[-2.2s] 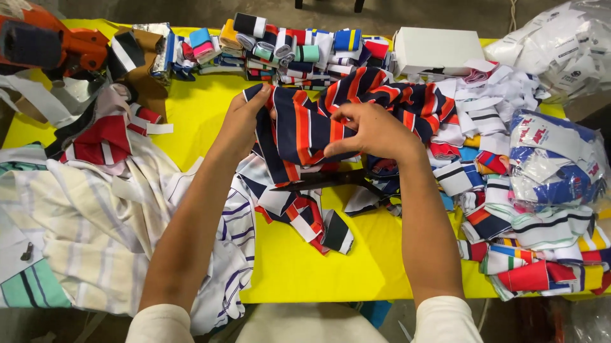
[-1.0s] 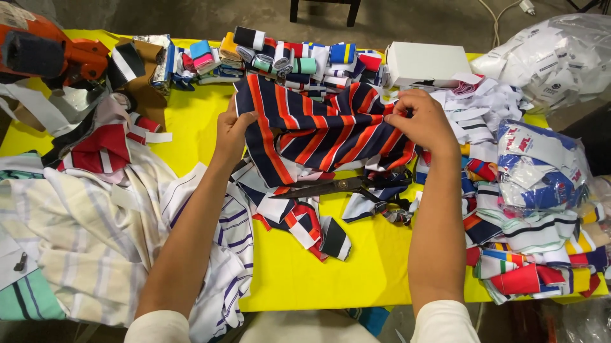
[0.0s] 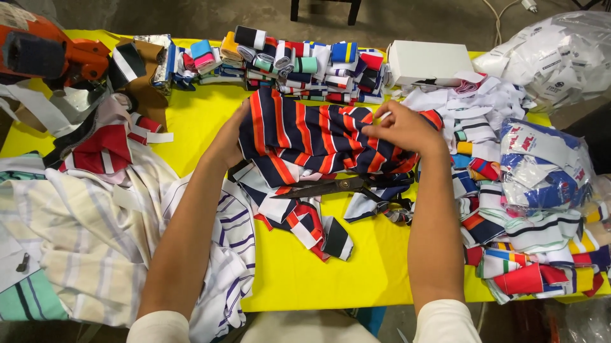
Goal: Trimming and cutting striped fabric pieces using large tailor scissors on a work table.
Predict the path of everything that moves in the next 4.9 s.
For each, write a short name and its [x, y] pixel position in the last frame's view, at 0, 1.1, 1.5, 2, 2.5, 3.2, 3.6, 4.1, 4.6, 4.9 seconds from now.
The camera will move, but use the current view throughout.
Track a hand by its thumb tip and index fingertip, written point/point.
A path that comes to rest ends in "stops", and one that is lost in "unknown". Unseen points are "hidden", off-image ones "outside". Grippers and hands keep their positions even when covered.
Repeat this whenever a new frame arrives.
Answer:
navy and orange striped fabric: [329, 136] [334, 138] [325, 130] [333, 122] [338, 125] [342, 122] [341, 122] [341, 123] [348, 120] [339, 126]
large black tailor scissors: [348, 185] [348, 185] [348, 185] [348, 185] [348, 185] [348, 185] [348, 183] [356, 185] [358, 151] [364, 142]
left hand: [246, 98]/[265, 114] [253, 112]/[267, 114] [249, 106]/[259, 98] [259, 111]/[270, 107] [253, 117]/[256, 108] [256, 122]/[258, 110] [257, 122]/[259, 110] [256, 124]/[258, 112] [244, 101]/[249, 103] [250, 108]/[258, 108]
right hand: [365, 133]/[377, 120] [377, 113]/[374, 112] [383, 110]/[379, 100] [425, 85]/[422, 68] [377, 205]/[368, 186] [368, 197]/[359, 174] [394, 200]/[376, 176] [399, 199]/[383, 178] [399, 203]/[376, 183] [444, 168]/[357, 187]

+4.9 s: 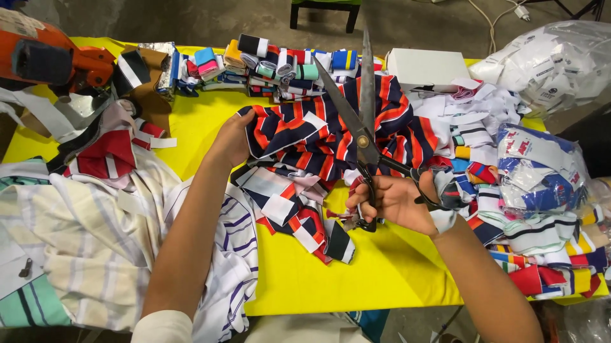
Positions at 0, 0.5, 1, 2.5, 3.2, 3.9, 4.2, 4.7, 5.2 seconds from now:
large black tailor scissors: [366, 146] [416, 147] [363, 159] [324, 209] [305, 176] [292, 167] [291, 170] [298, 172] [297, 173]
left hand: [251, 114]/[259, 114] [262, 106]/[271, 112] [256, 99]/[275, 91] [235, 81]/[250, 74] [242, 95]/[251, 82] [242, 92]/[257, 85] [236, 96]/[252, 89] [235, 94]/[244, 77] [236, 96]/[242, 78]
right hand: [442, 171]/[358, 190] [419, 235]/[383, 188] [409, 208]/[355, 203] [343, 253]/[329, 228] [308, 227]/[293, 216] [294, 225]/[284, 212] [293, 233]/[284, 220] [296, 230]/[289, 217] [296, 235]/[297, 213]

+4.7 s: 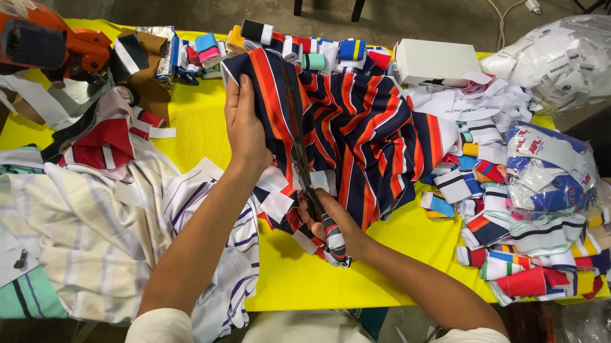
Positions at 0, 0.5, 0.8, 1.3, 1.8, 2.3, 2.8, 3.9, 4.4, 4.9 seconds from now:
large black tailor scissors: [303, 167] [302, 167] [302, 165] [301, 165] [302, 166] [309, 168] [309, 168] [310, 171] [329, 204] [324, 215]
left hand: [240, 83]/[249, 65] [241, 85]/[247, 66] [240, 85]/[247, 67] [237, 83]/[244, 65] [237, 87]/[244, 67] [251, 92]/[255, 69] [254, 95]/[257, 71] [252, 94]/[256, 70] [232, 70]/[230, 54] [242, 72]/[244, 62]
right hand: [300, 226]/[293, 213] [300, 231]/[301, 209] [300, 219]/[306, 216] [303, 219]/[309, 218] [302, 219]/[308, 219] [304, 220]/[309, 216] [304, 219]/[307, 218] [302, 216]/[310, 223] [338, 253]/[345, 238] [368, 246]/[357, 207]

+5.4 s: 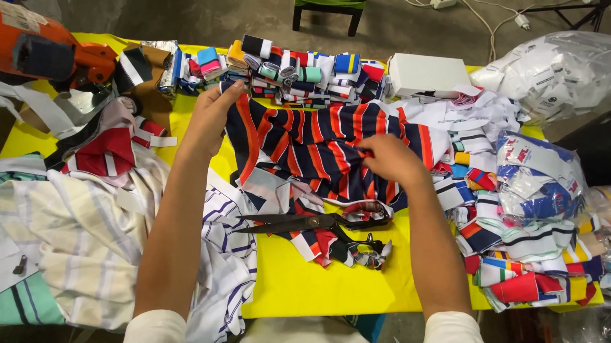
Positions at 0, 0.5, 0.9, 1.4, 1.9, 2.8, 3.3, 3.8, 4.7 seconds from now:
navy and orange striped fabric: [331, 147] [345, 110] [347, 134] [341, 143] [348, 136] [347, 124] [339, 151] [339, 155] [333, 155]
left hand: [243, 81]/[246, 92] [216, 66]/[230, 72] [257, 85]/[260, 93] [270, 114]/[272, 125] [266, 102]/[269, 107] [257, 84]/[260, 99] [257, 97]/[268, 106] [272, 123]/[266, 127] [253, 99]/[263, 107]
right hand: [365, 161]/[359, 152] [466, 105]/[458, 85] [422, 147]/[420, 127] [376, 152]/[375, 142] [420, 125]/[406, 116] [402, 110]/[398, 110] [392, 110]/[381, 126] [382, 144]/[382, 143] [386, 141]/[380, 136]

